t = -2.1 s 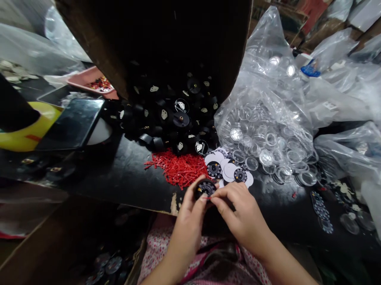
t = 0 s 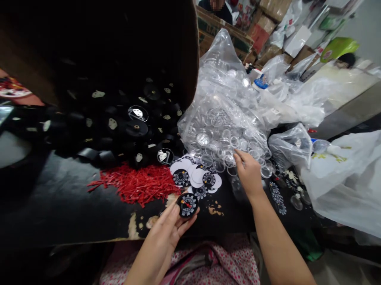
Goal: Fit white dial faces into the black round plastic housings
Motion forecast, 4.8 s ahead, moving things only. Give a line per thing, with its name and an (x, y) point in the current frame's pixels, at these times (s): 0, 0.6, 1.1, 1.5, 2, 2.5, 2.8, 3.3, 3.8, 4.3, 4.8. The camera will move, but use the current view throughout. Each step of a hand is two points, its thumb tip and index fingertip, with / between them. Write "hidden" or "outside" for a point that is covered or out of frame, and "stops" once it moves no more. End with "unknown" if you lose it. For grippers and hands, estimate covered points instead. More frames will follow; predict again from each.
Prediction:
black round housing: (187, 205) (187, 215) (81, 275) hidden hidden hidden hidden hidden hidden hidden hidden
black round housing: (164, 156) (164, 156) (164, 156) (162, 178) (165, 215) (168, 214) (168, 213) (165, 216) (173, 206) (177, 210) (169, 226)
printed dial face with white back: (188, 205) (187, 214) hidden hidden hidden hidden hidden hidden hidden hidden hidden
printed dial face with white back: hidden hidden hidden hidden (210, 179) (211, 179) (210, 181) (198, 191) (176, 208) (181, 211) (171, 227)
clear round plastic cover: (233, 155) (187, 212) (83, 272) hidden hidden hidden hidden hidden hidden hidden hidden
left hand: (181, 201)/(187, 194) (190, 212)/(191, 193) (94, 266)/(93, 249) (129, 222)/(138, 204) (152, 210)/(166, 201) (156, 208)/(170, 201) (156, 209)/(170, 201) (148, 210)/(169, 199) (168, 210)/(174, 195) (174, 216)/(177, 198) (173, 228)/(174, 212)
right hand: (231, 157)/(228, 152) (191, 189)/(192, 203) (166, 168)/(170, 161) (157, 188)/(165, 162) (211, 179)/(213, 173) (209, 181)/(212, 171) (211, 178)/(212, 177) (206, 182)/(205, 184) (183, 200)/(180, 199) (183, 202)/(190, 203) (183, 216)/(179, 213)

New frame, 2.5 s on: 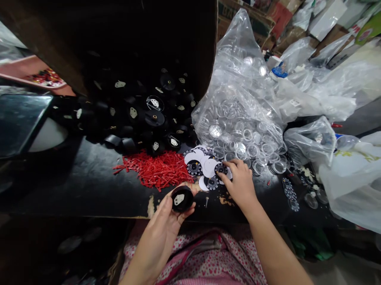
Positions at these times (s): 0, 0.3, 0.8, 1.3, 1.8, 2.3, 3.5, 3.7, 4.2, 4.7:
black round housing: (182, 199) (182, 199) (180, 200) (186, 193) (190, 196) (183, 210) (170, 194) (170, 195) (185, 190) (185, 195)
printed dial face with white back: (221, 170) (220, 172) (210, 181) (189, 194) (194, 197) (185, 210) (172, 193) (172, 195) (186, 190) (188, 194)
left hand: (171, 193)/(183, 187) (172, 193)/(183, 188) (165, 193)/(182, 186) (183, 195)/(187, 182) (188, 201)/(190, 185) (186, 212)/(187, 198) (171, 193)/(178, 185) (171, 194)/(180, 185) (187, 194)/(188, 182) (188, 200)/(188, 189)
right hand: (220, 172)/(223, 163) (222, 169)/(223, 168) (218, 173)/(217, 174) (196, 187)/(193, 186) (196, 189)/(203, 191) (196, 202)/(192, 199) (192, 198)/(195, 194) (194, 194)/(197, 197) (192, 196)/(193, 202) (194, 201)/(196, 208)

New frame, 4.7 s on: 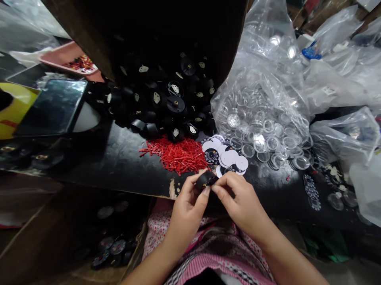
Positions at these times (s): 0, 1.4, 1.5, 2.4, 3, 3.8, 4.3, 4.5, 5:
black round housing: (206, 180) (213, 181) (215, 182) (213, 193) hidden hidden hidden hidden hidden
black round housing: hidden hidden hidden hidden (135, 126) (137, 132) (197, 189) (196, 189) (196, 176)
printed dial face with white back: (208, 180) (214, 181) (216, 182) (213, 192) hidden hidden hidden hidden hidden
printed dial face with white back: hidden hidden hidden hidden hidden hidden (229, 157) (232, 157) (220, 171)
clear round plastic cover: hidden (261, 145) (261, 145) (213, 192) hidden hidden hidden hidden hidden
left hand: (209, 185)/(208, 175) (207, 180)/(208, 170) (209, 180)/(210, 170) (218, 195)/(219, 177) (129, 147)/(132, 130) (151, 140)/(138, 121) (200, 191)/(200, 178) (199, 189)/(196, 181) (187, 171)/(200, 168)
right hand: (214, 187)/(216, 194) (252, 150)/(256, 142) (259, 146)/(261, 138) (217, 170)/(216, 186) (194, 187)/(194, 196) (193, 192)/(193, 200) (206, 189)/(210, 188) (226, 169)/(225, 164) (225, 169)/(223, 168)

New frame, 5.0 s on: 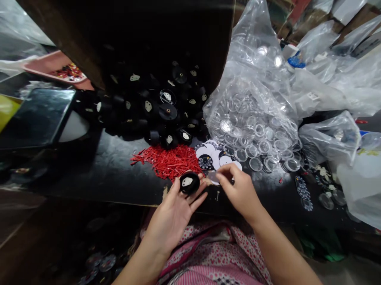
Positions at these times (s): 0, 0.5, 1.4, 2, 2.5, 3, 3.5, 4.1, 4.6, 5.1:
black round housing: (189, 183) (193, 180) (202, 197) (180, 191) (180, 183) (191, 180) (191, 186) (196, 183) (200, 179) (207, 187)
printed dial face with white back: (214, 177) (209, 188) (203, 199) (180, 192) (179, 183) (190, 180) (191, 185) (196, 183) (201, 179) (208, 187)
small red needle: hidden hidden hidden hidden (201, 183) (193, 186) (195, 192) (199, 186) (199, 179) (207, 186)
left hand: (180, 178)/(194, 175) (185, 178)/(194, 170) (206, 199)/(207, 186) (181, 191)/(181, 185) (180, 183)/(184, 176) (192, 183)/(191, 174) (194, 189)/(194, 181) (196, 190)/(195, 172) (195, 181)/(199, 170) (199, 180)/(209, 179)
right hand: (218, 175)/(217, 173) (211, 182)/(208, 179) (211, 194)/(207, 187) (204, 173)/(207, 174) (201, 180)/(204, 185) (199, 185)/(199, 191) (200, 191)/(203, 200) (201, 185)/(200, 189) (239, 156)/(237, 151) (241, 162)/(236, 156)

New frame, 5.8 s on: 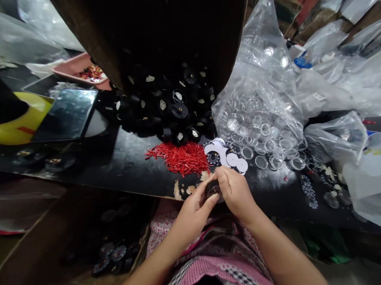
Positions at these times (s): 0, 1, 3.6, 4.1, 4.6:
black round housing: (213, 190) (256, 232) hidden hidden hidden
clear round plastic cover: (214, 189) (257, 229) hidden hidden hidden
left hand: (217, 193)/(217, 175) (263, 243)/(263, 208) (154, 185)/(151, 182) unknown
right hand: (216, 170)/(216, 184) (274, 200)/(253, 213) (242, 232)/(239, 236) (252, 188)/(244, 184) (241, 167)/(242, 158)

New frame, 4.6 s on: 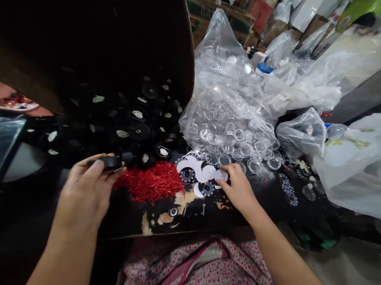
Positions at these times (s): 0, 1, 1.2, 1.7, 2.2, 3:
black round housing: (107, 163) (184, 204) (189, 204) (191, 216) (153, 220) (179, 201)
printed dial face with white back: (221, 177) (203, 202) (193, 207) (192, 218) (154, 220) (179, 201)
small red needle: hidden hidden hidden hidden (179, 200) (179, 209)
left hand: (104, 161)/(110, 156) (178, 205)/(182, 192) (189, 209)/(190, 194) (194, 220)/(196, 204) (149, 218)/(155, 211) (174, 206)/(174, 192)
right hand: (220, 180)/(220, 169) (204, 196)/(199, 191) (198, 200)/(191, 200) (200, 215)/(196, 206) (182, 196)/(185, 194) (184, 208)/(185, 214)

